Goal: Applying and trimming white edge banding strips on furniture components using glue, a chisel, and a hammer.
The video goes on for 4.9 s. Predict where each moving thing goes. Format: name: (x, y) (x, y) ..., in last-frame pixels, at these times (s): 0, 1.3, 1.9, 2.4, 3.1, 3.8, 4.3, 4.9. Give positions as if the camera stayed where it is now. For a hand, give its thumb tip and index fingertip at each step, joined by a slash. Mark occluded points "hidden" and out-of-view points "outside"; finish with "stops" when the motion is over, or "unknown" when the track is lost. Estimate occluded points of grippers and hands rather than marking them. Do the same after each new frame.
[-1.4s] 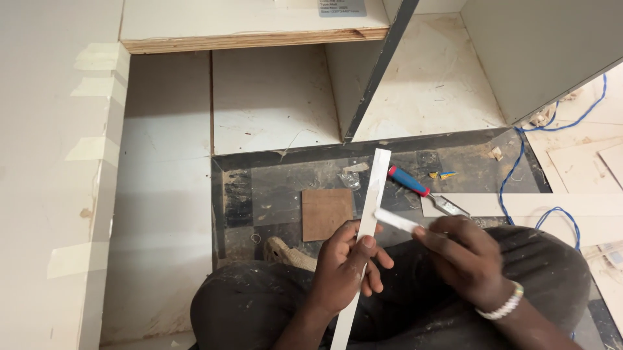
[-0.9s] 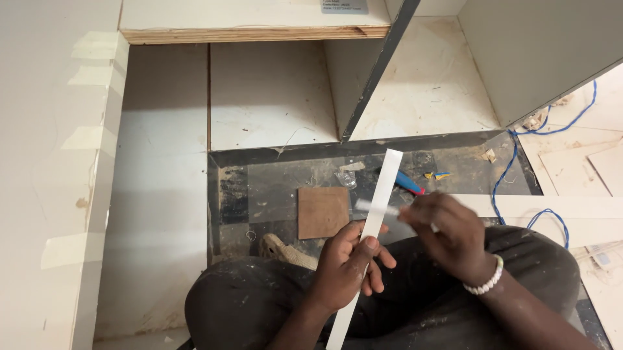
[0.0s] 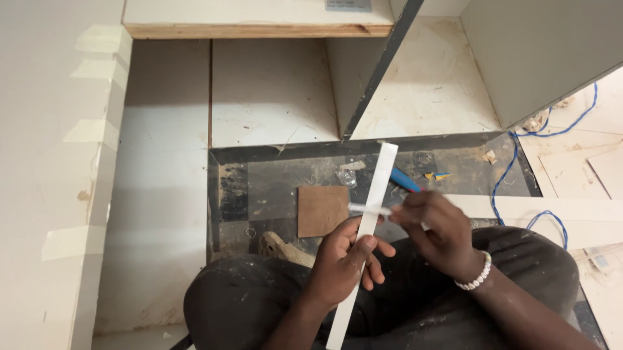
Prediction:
long white edge banding strip: (363, 244) (299, 189) (306, 188) (298, 192) (301, 193) (322, 194) (324, 198) (329, 198)
short white glue spreader strip: (373, 210) outside outside outside (327, 108) (350, 151) (348, 182) (339, 160)
left hand: (371, 235)/(379, 220) (299, 193)/(300, 176) (302, 196)/(305, 181) (300, 208)/(298, 176) (300, 197)/(303, 181) (321, 205)/(322, 183) (322, 208)/(322, 181) (327, 209)/(328, 183)
right hand: (397, 211)/(400, 205) outside outside outside (371, 123)/(358, 116) (367, 162)/(376, 153) (373, 189)/(373, 187) (360, 168)/(360, 166)

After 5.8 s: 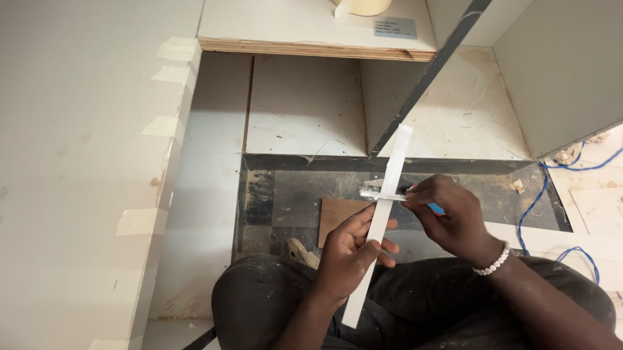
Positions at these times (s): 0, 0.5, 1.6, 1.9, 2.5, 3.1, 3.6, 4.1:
long white edge banding strip: (379, 225) (368, 219) (376, 253) (379, 247) (374, 249) (376, 248) (372, 249) (365, 251)
short white glue spreader strip: (387, 196) (415, 208) (390, 252) (403, 250) (373, 224) (368, 200) (374, 218) (367, 214)
left hand: (377, 243)/(378, 204) (375, 232)/(372, 202) (335, 162)/(356, 161) (337, 168)/(359, 161) (336, 169)/(359, 165) (338, 171)/(361, 168) (335, 168)/(359, 165) (328, 167)/(353, 164)
right hand: (407, 202)/(412, 197) (420, 232)/(423, 230) (399, 268)/(401, 266) (411, 267)/(412, 266) (395, 228)/(407, 234) (394, 207)/(399, 202) (397, 221)/(409, 225) (394, 217)/(402, 216)

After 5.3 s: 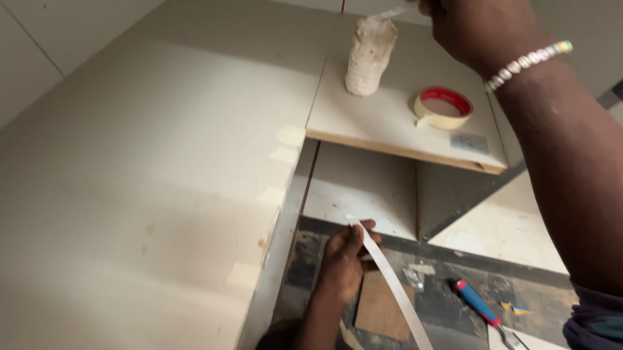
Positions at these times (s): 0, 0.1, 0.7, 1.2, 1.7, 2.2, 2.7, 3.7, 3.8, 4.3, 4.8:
long white edge banding strip: (392, 280) (389, 275) (377, 267) (385, 275) (385, 275) (391, 289) (410, 328) (415, 332) (412, 330) (417, 317) (436, 311)
short white glue spreader strip: (397, 32) (395, 7) (391, 14) (389, 19) (397, 30) (454, 117) (441, 306) (422, 309) (428, 321) (494, 346) (480, 340)
left hand: (356, 229)/(370, 223) (357, 228)/(371, 225) (355, 229)/(371, 229) (355, 228)/(370, 225) (347, 225)/(364, 221) (344, 225)/(363, 220) (382, 235)/(401, 236) (382, 233)/(402, 234) (380, 231)/(399, 232) (375, 228)/(391, 226) (398, 247)/(410, 237)

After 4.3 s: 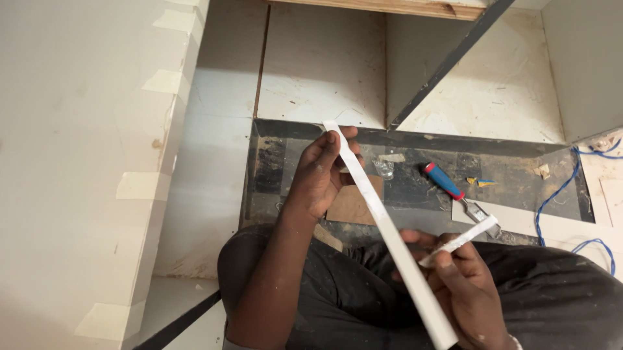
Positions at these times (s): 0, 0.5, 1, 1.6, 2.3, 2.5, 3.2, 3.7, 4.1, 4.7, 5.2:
long white edge banding strip: (384, 224) (403, 215) (398, 226) (396, 232) (391, 231) (391, 233) (388, 231) (385, 224) (378, 220) (375, 208) (368, 202)
short white glue spreader strip: (461, 240) (448, 236) (427, 210) (401, 195) (420, 261) (398, 208) (388, 196) (402, 245) (412, 274) (393, 280) (394, 244)
left hand: (333, 136)/(353, 133) (360, 154)/(376, 142) (375, 170)/(394, 159) (378, 174)/(401, 165) (371, 164)/(396, 158) (374, 168)/(398, 160) (368, 167)/(394, 158) (363, 161)/(388, 152) (355, 156)/(379, 145) (348, 152)/(368, 139) (336, 144)/(359, 128)
right hand: (442, 252)/(431, 246) (428, 245)/(430, 241) (435, 226)/(443, 218) (426, 199)/(426, 190) (450, 258)/(451, 255) (428, 223)/(427, 213) (411, 207)/(414, 199) (421, 248)/(424, 241) (433, 276)/(438, 270) (433, 286)/(422, 272) (416, 244)/(425, 247)

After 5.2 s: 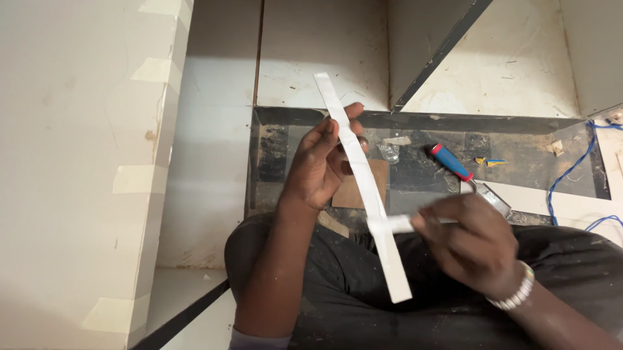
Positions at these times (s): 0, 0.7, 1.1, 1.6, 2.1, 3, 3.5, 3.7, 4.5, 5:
short white glue spreader strip: (393, 225) (366, 148) (377, 191) (397, 303) (378, 201) (373, 185) (376, 180) (376, 233) (404, 320) (392, 283)
left hand: (332, 126)/(356, 110) (339, 132)/(366, 118) (340, 128)/(366, 116) (339, 127)/(361, 116) (345, 130)/(369, 119) (342, 133)/(367, 120) (339, 130)/(365, 118) (336, 127)/(360, 115) (330, 130)/(353, 116) (332, 126)/(352, 112)
right hand: (415, 224)/(424, 227) (395, 157)/(392, 148) (412, 197)/(403, 189) (428, 297)/(425, 284) (402, 209)/(409, 202) (405, 196)/(404, 185) (410, 191)/(410, 184) (417, 230)/(407, 225) (425, 309)/(421, 297) (419, 274)/(428, 271)

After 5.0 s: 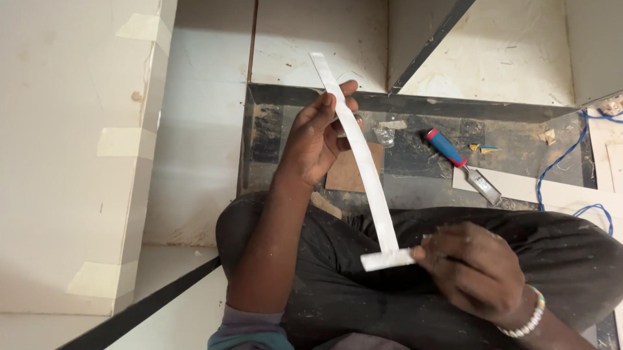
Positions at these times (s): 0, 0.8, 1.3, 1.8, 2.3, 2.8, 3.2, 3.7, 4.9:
long white edge banding strip: (363, 156) (372, 162) (365, 155) (363, 157) (360, 161) (359, 160) (355, 156) (357, 133) (327, 96)
short white glue spreader strip: (388, 260) (375, 143) (385, 265) (401, 216) (407, 265) (394, 221) (407, 279) outside hidden
left hand: (331, 100)/(352, 88) (347, 104)/(373, 96) (335, 100)/(355, 89) (338, 102)/(360, 91) (328, 100)/(352, 88) (330, 101)/(353, 90) (326, 99)/(349, 88) (311, 90)/(327, 79) (324, 80)/(318, 72)
right hand: (415, 251)/(425, 247) (401, 153)/(401, 145) (415, 262)/(414, 252) (425, 220)/(432, 212) (435, 268)/(440, 261) (431, 228)/(425, 218) (433, 275)/(438, 264) outside outside

